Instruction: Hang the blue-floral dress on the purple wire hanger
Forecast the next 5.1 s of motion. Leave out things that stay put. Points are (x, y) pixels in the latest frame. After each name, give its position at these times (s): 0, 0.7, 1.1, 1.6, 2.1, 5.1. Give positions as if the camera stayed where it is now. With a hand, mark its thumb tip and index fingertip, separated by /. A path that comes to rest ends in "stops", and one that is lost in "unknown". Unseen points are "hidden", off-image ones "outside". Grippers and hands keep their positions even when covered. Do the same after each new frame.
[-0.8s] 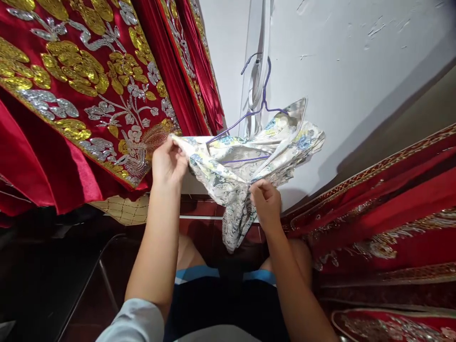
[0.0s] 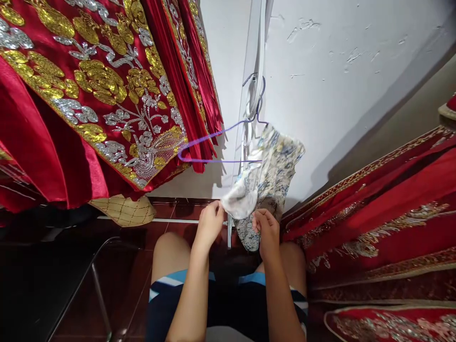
blue-floral white dress: (265, 182) (242, 238) (251, 237) (236, 201) (235, 189) (162, 195)
purple wire hanger: (239, 138) (239, 138) (239, 138) (239, 138) (256, 133) hidden
left hand: (223, 204)/(227, 210) (244, 212)/(250, 210) (238, 239)/(234, 245) (196, 195)/(195, 203) (196, 154)/(194, 164) unknown
right hand: (256, 212)/(254, 217) (239, 220)/(239, 222) (271, 215)/(260, 217) (260, 158)/(258, 159) (271, 165)/(278, 174) (244, 301)/(232, 259)

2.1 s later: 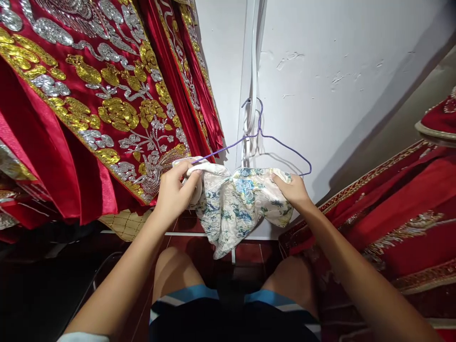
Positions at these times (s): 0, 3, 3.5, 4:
blue-floral white dress: (237, 201) (168, 210) (213, 211) (222, 209)
right hand: (270, 176)/(278, 185) (246, 317)/(234, 273) (261, 259)/(250, 257) (249, 229)/(248, 245)

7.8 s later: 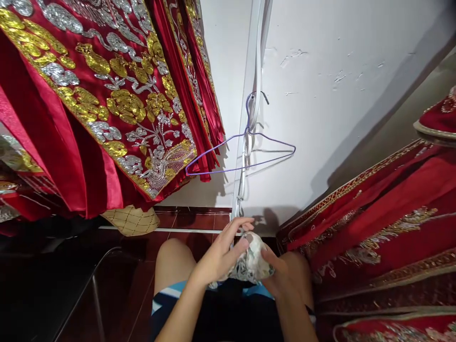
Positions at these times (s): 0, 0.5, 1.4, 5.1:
blue-floral white dress: (248, 258) (251, 235) (241, 204) (229, 201)
purple wire hanger: (244, 149) (244, 149) (263, 151) (263, 144)
left hand: (250, 239)/(255, 221) (213, 232)/(208, 233) (221, 168)/(215, 177) unknown
right hand: (260, 246)/(244, 244) (277, 212)/(278, 210) (272, 182)/(273, 189) (253, 216)/(251, 224)

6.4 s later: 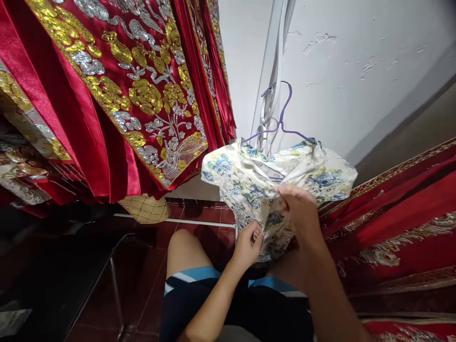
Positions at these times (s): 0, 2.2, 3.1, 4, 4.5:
blue-floral white dress: (267, 190) (259, 190) (265, 256) (242, 204) (248, 194)
purple wire hanger: (279, 138) (260, 143) (270, 141) (270, 141) (284, 146)
left hand: (263, 232)/(259, 238) (197, 172)/(200, 159) (274, 224)/(276, 228) (212, 196)/(213, 206) (237, 154)/(237, 163)
right hand: (274, 187)/(273, 192) (251, 217)/(256, 231) unknown

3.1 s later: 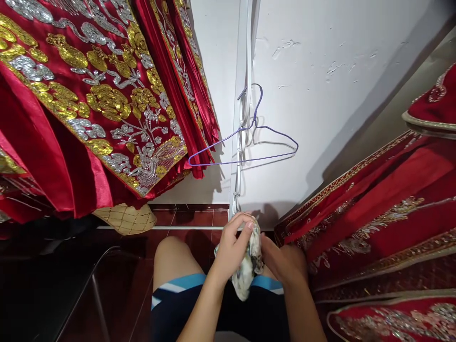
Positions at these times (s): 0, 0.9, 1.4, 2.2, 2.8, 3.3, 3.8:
blue-floral white dress: (247, 258) (226, 207) (231, 197) (241, 195) (246, 195) (232, 189) (246, 180)
purple wire hanger: (247, 143) (247, 143) (261, 147) (251, 138) (251, 138) (247, 135) (260, 120)
left hand: (255, 225)/(258, 229) (195, 201)/(196, 211) (214, 159)/(216, 167) (210, 148)/(215, 142) unknown

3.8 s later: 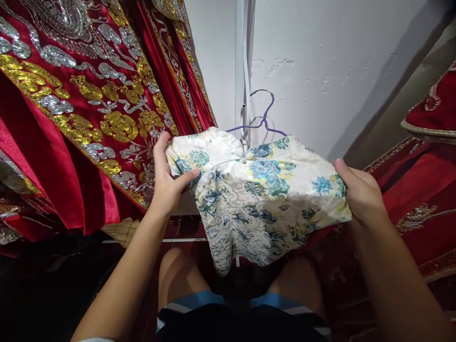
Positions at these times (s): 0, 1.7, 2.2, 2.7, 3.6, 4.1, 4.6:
blue-floral white dress: (249, 192) (205, 191) (226, 217) (222, 205) (220, 204) (227, 202) (244, 198)
purple wire hanger: (260, 131) hidden hidden (239, 148) stops

